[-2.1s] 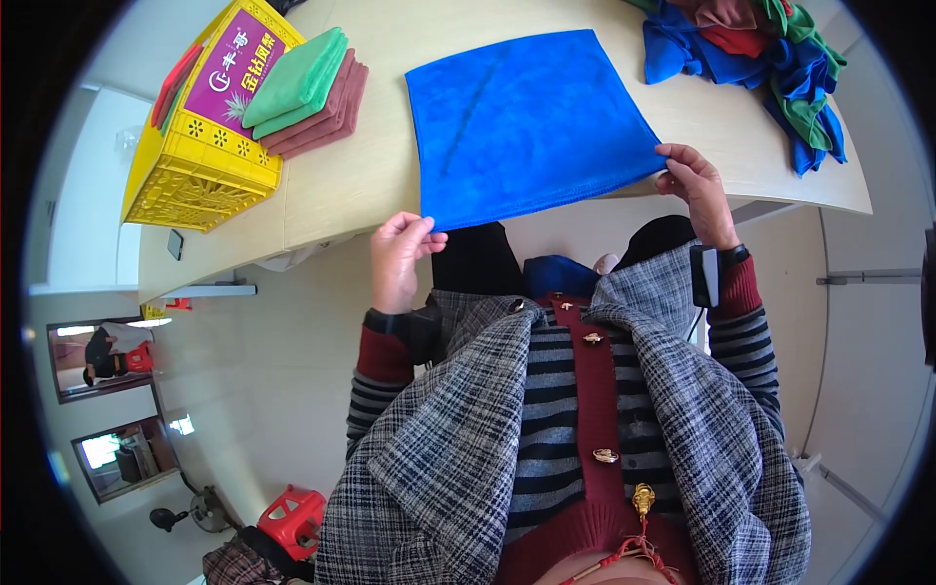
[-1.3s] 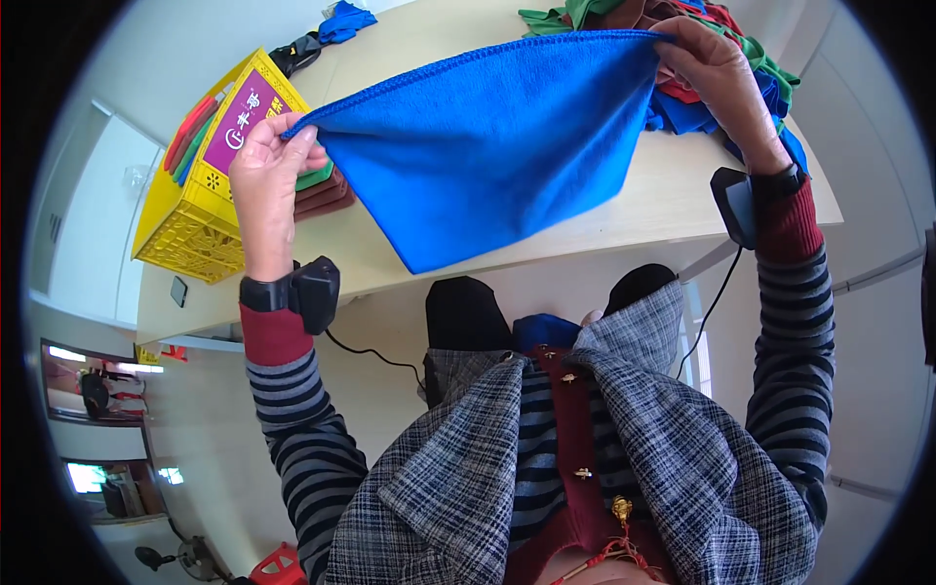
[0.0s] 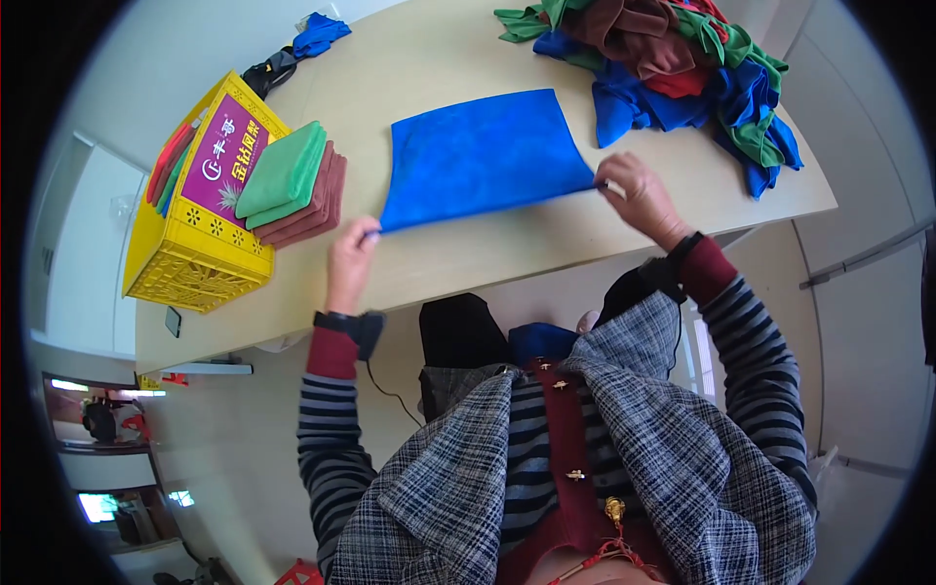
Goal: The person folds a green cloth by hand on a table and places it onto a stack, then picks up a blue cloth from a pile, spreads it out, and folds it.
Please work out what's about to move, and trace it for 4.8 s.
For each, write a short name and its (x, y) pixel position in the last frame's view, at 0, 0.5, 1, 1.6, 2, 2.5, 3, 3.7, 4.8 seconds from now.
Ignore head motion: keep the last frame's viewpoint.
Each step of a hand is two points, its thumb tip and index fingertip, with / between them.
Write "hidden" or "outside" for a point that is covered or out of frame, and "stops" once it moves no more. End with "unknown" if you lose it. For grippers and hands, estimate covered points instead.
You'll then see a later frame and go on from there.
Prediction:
blue cloth: (486, 158) (494, 199) (495, 211) (499, 215) (497, 212) (500, 206) (505, 209) (502, 206) (494, 211)
left hand: (374, 234)/(375, 226) (399, 297)/(401, 291) (427, 190)/(422, 165) unknown
right hand: (608, 186)/(606, 178) (616, 245)/(614, 239) (489, 172)/(491, 146) (539, 134)/(548, 112) (486, 186)/(494, 151) (539, 176)/(550, 146) (500, 238)/(505, 197) (578, 200)/(585, 165) (489, 153)/(497, 125)

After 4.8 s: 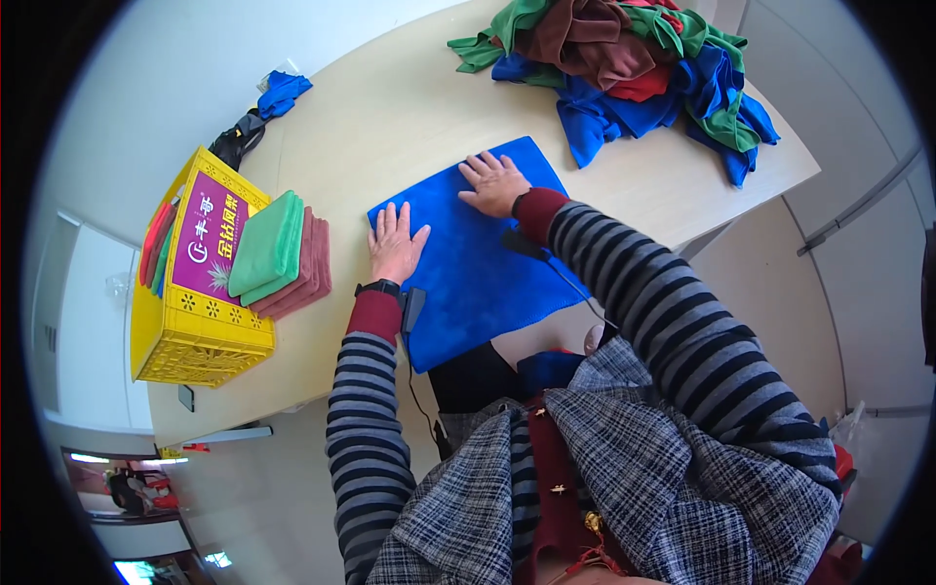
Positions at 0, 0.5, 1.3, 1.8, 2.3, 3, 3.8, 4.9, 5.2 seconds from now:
blue cloth: (480, 249) (487, 246) (482, 251) (484, 253) (482, 271) (465, 240) (469, 259) stops
left hand: (426, 229)/(402, 203) (422, 224)/(397, 202) (440, 364)/(429, 329) (421, 358)/(426, 338) (406, 369)/(407, 356) (376, 259)/(370, 255) (388, 301)/(370, 286) stops
right hand: (464, 191)/(467, 161) (517, 164)/(522, 138) (598, 279)/(582, 240) (607, 274)/(578, 254) (603, 272)/(586, 263) (531, 175)/(542, 177) (555, 213)/(564, 208) (560, 212)/(565, 203) (567, 216)/(571, 207)

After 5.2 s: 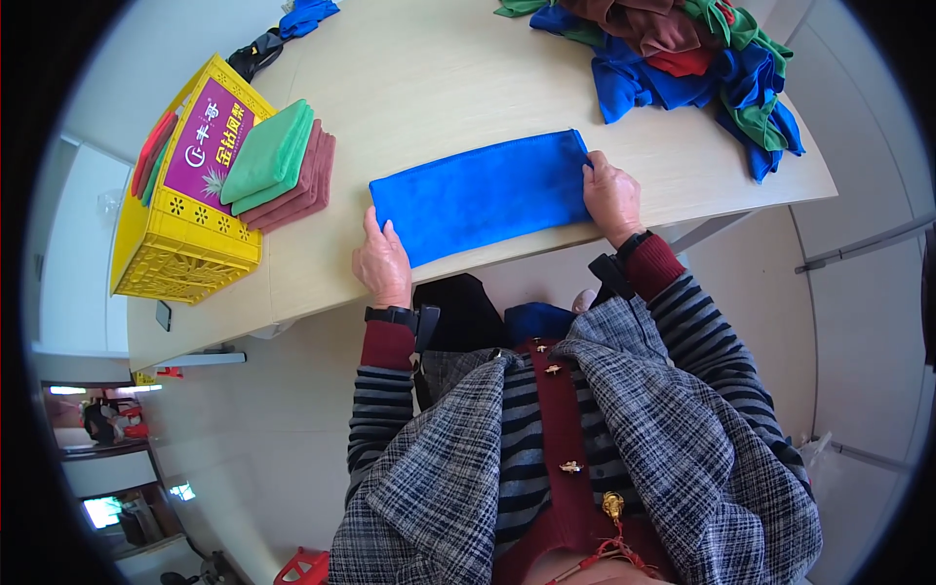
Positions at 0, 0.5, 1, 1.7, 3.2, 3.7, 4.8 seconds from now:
left hand: (389, 222)/(373, 208) (398, 221)/(376, 203) (482, 217)/(461, 186) unknown
right hand: (586, 167)/(591, 159) (590, 161)/(598, 145) (487, 216)/(484, 180) (579, 174)/(577, 144) (494, 228)/(484, 190) (556, 218)/(561, 177) (469, 217)/(470, 180)

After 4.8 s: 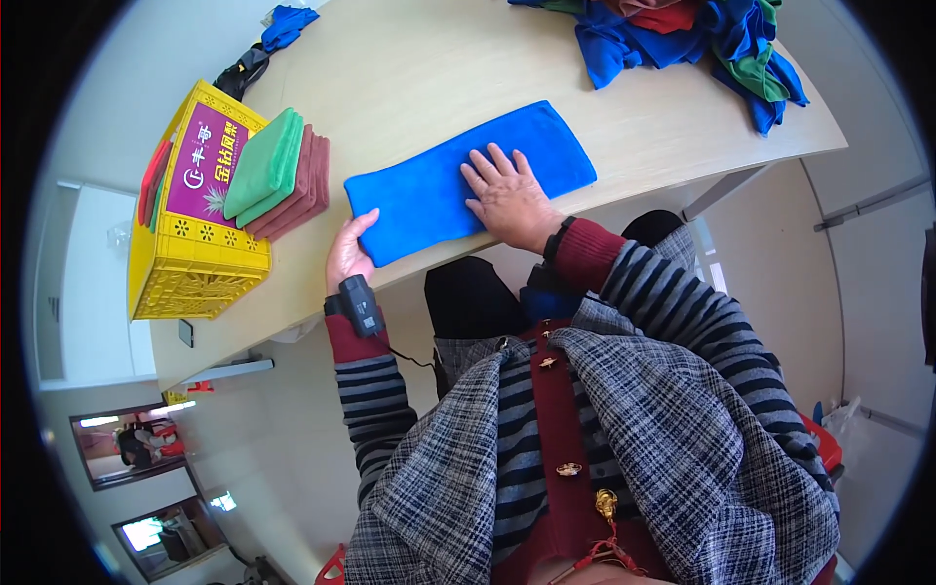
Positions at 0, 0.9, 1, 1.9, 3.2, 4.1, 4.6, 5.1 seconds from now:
blue cloth: (468, 180) (504, 157) stops
left hand: (372, 208)/(377, 201) (526, 134)/(511, 136) (527, 134)/(512, 135) (487, 188)/(472, 156) (495, 206)/(494, 177) (457, 187)/(453, 158) (474, 166)/(456, 137) (469, 180)/(444, 152)
right hand: (468, 202)/(465, 165) (493, 264)/(479, 233) (494, 262)/(479, 230) (501, 262)/(488, 234) (490, 163)/(491, 128) (466, 163)/(466, 127) (480, 152)/(484, 120) (522, 143)/(525, 109)

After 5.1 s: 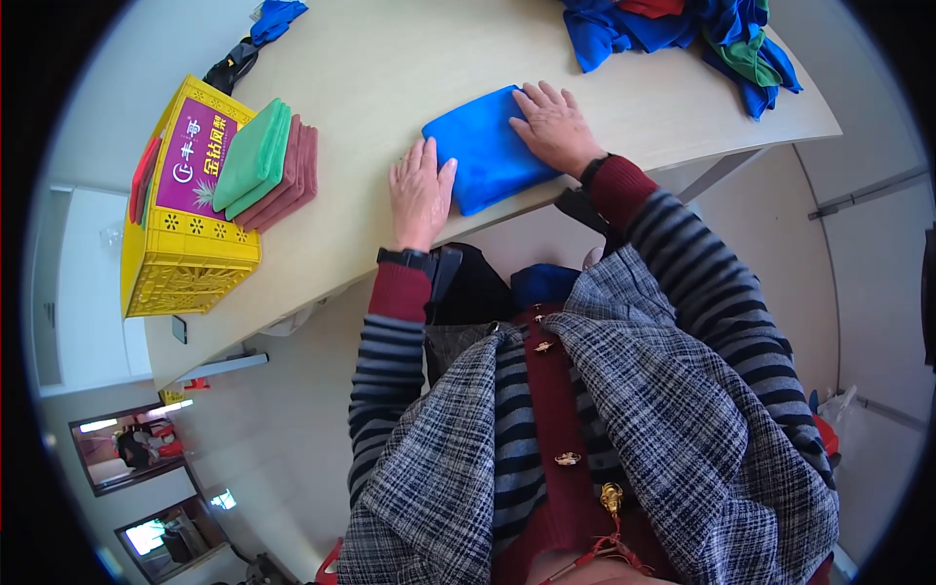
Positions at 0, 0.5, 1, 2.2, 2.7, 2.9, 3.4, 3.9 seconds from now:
left hand: (456, 165)/(430, 138) (476, 196)/(460, 167) (475, 190)/(464, 165) (503, 189)/(478, 155) (473, 170)/(461, 142) (474, 154)/(458, 125) (476, 159)/(456, 128) (507, 206)/(487, 157)
right hand: (510, 127)/(513, 93) (515, 182)/(493, 145) (508, 180)/(489, 160) (485, 152)/(485, 117) (491, 147)/(492, 111) (481, 150)/(482, 114) (495, 145)/(497, 108) (501, 142)/(497, 107)

